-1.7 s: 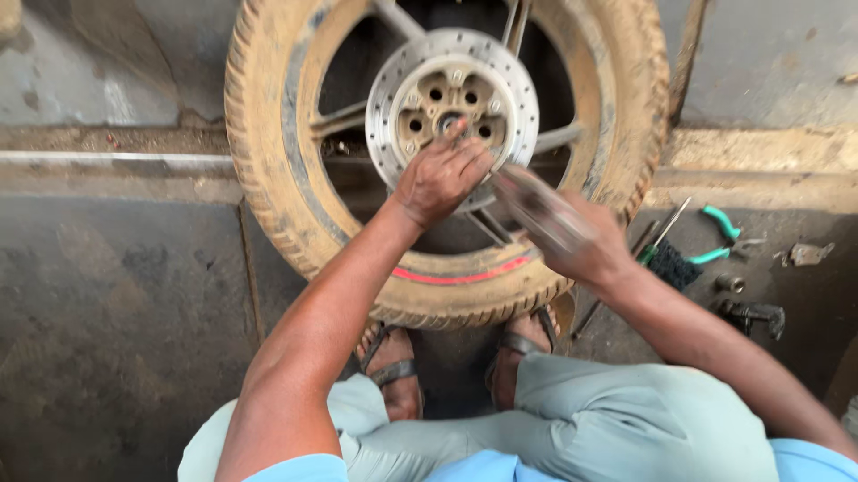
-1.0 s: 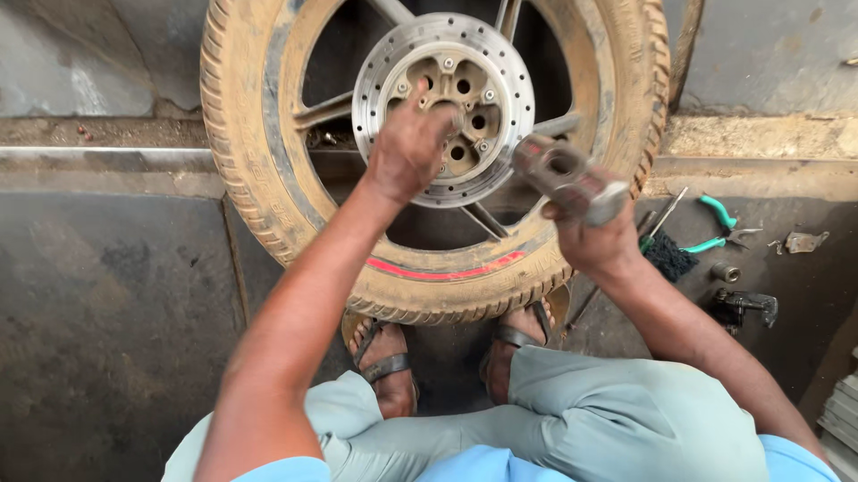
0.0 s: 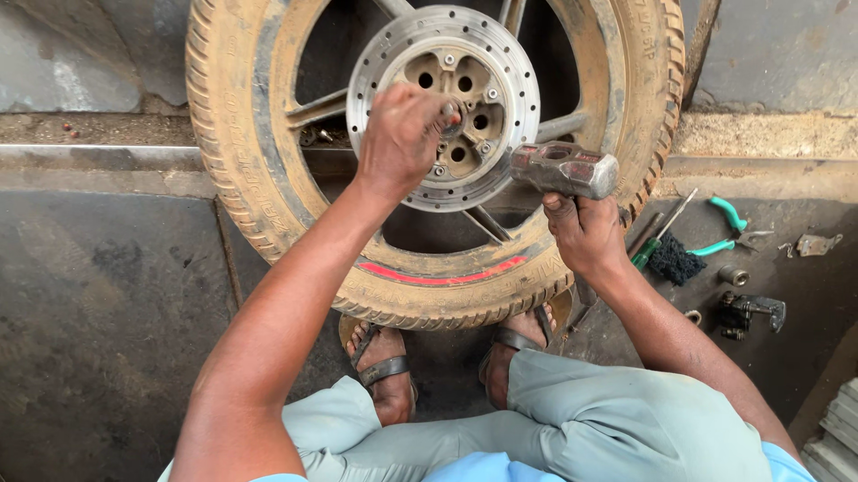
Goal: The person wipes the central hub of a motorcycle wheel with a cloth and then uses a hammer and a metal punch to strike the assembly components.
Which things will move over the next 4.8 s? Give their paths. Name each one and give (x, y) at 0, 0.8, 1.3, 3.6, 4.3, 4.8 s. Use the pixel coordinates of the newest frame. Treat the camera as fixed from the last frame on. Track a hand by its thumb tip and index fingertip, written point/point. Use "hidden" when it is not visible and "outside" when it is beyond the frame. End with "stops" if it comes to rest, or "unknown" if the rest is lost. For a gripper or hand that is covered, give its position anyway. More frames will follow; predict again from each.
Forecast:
steel club hammer: (564, 173) (556, 168) (551, 172) (548, 164) (522, 140) hidden
metal punch rod: (449, 112) (450, 89) (450, 114) hidden (438, 106) (438, 131)
left hand: (456, 112)/(454, 101) (457, 91)/(444, 92) (451, 114)/(443, 112) unknown
right hand: (545, 191)/(544, 184) (536, 189)/(541, 192) (536, 192)/(536, 188) (536, 188)/(546, 197) (528, 174)/(543, 157) (482, 120)/(493, 110)

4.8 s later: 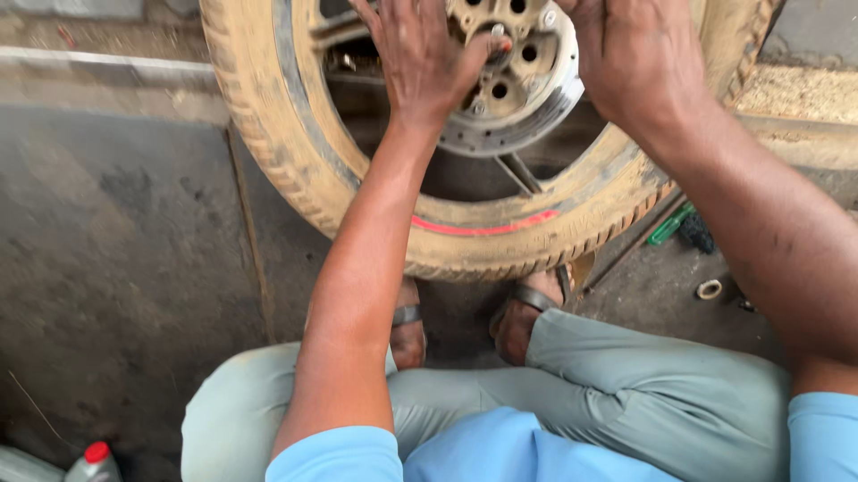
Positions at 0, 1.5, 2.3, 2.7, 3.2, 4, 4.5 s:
steel club hammer: hidden outside (641, 50) (642, 43) (605, 69) (618, 71) (620, 65)
metal punch rod: (496, 36) (582, 34) outside outside outside outside outside
left hand: (497, 32)/outside (540, 32)/(519, 8) outside outside outside outside outside
right hand: outside (646, 20)/outside (623, 81)/(628, 73) (620, 82)/(644, 51) (602, 104)/(621, 81) (606, 101)/(621, 96) (608, 99)/(624, 92)

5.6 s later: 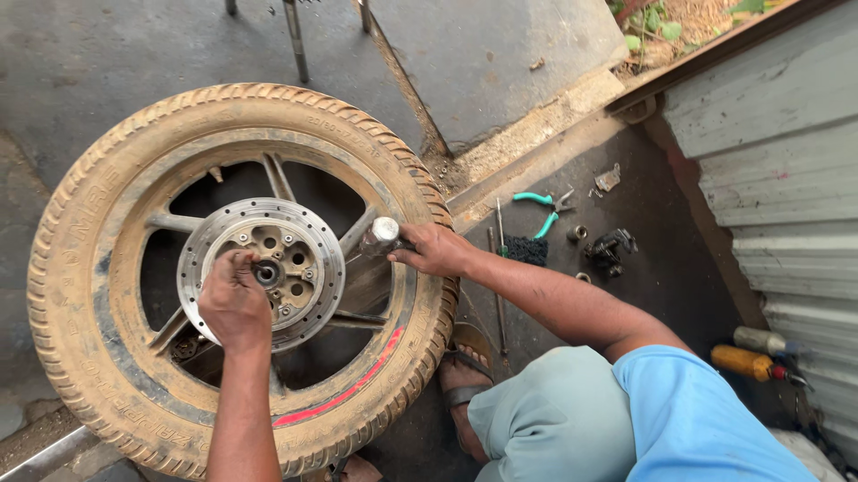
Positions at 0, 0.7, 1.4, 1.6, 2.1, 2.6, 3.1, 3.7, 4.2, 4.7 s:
metal punch rod: (252, 268) (246, 268) (258, 268) (258, 264) (257, 268) (261, 266) (197, 275) (199, 229) (211, 246) (213, 251)
left hand: (247, 246)/(245, 250) (247, 250)/(241, 255) (259, 256)/(251, 261) (258, 256)/(251, 262) (261, 255)/(247, 256) (259, 261)/(253, 262) (142, 264)/(144, 257) (235, 232)/(239, 225) (186, 235)/(202, 223) (184, 232)/(185, 225)

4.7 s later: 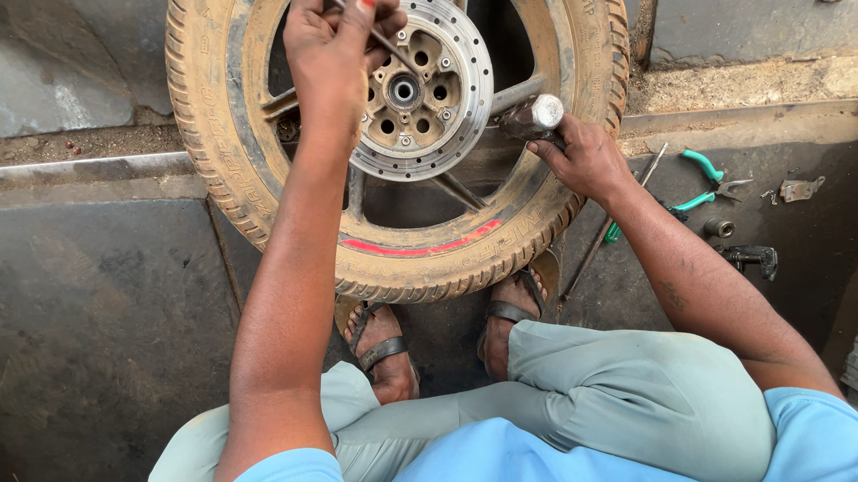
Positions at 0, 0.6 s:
metal punch rod: (379, 37) (399, 53)
left hand: outside (407, 53)/(409, 39)

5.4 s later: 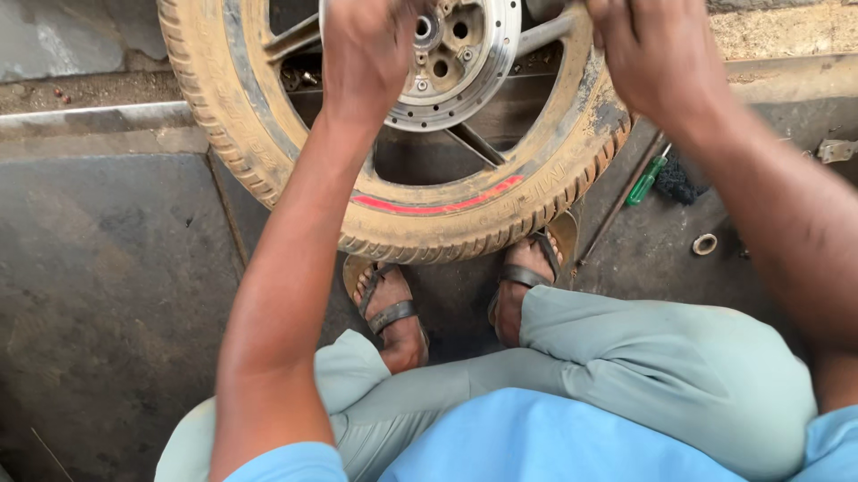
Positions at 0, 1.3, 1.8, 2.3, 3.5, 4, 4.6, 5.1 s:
steel club hammer: hidden (599, 97) (596, 93) (606, 90) (546, 106) (556, 86) (569, 98) (741, 144)
metal punch rod: hidden (469, 36) (470, 32) (473, 46) (466, 34) (467, 43) (478, 59) (471, 50)
right hand: (604, 1)/(610, 25) (601, 117)/(591, 131) (598, 113)/(590, 129) (600, 106)/(591, 112) (535, 121)/(545, 89) (549, 107)/(566, 72) (552, 112)/(548, 87) (574, 119)/(565, 89)

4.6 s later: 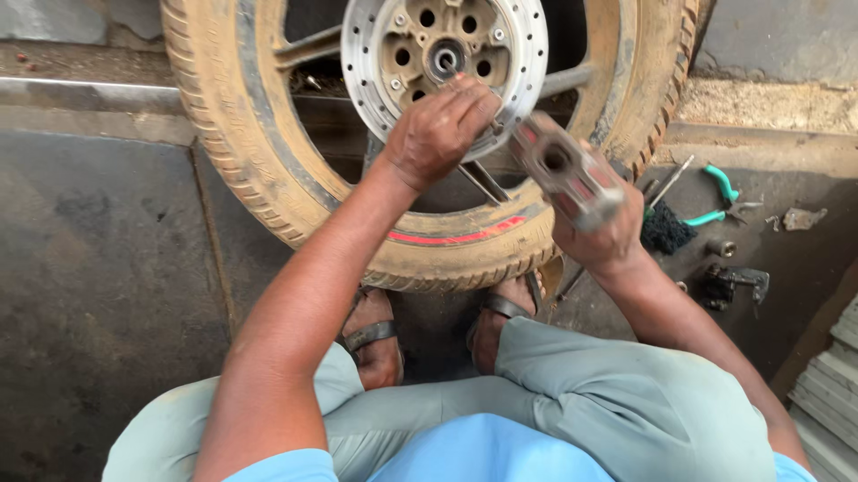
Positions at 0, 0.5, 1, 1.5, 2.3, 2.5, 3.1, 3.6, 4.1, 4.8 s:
steel club hammer: (566, 170) (716, 247) (700, 214) (564, 167) (589, 130) (588, 129) (574, 145) (582, 138) (595, 142) (593, 144)
metal punch rod: (480, 106) (474, 96) (478, 98) (486, 90) outside outside outside (479, 13) outside (483, 34)
left hand: (488, 102)/(497, 89) (485, 102)/(493, 84) (483, 93)/(494, 79) (470, 85)/(482, 67) outside outside outside (462, 29)/outside outside (468, 52)/(478, 15)
right hand: (547, 178)/(548, 157) (567, 188)/(563, 160) (553, 175)/(546, 134) (543, 153)/(540, 128) (589, 148)/(587, 162) (589, 145)/(585, 155) (574, 161)/(576, 171) (581, 152)/(578, 165) (595, 155)/(588, 169) (591, 158)/(586, 172)

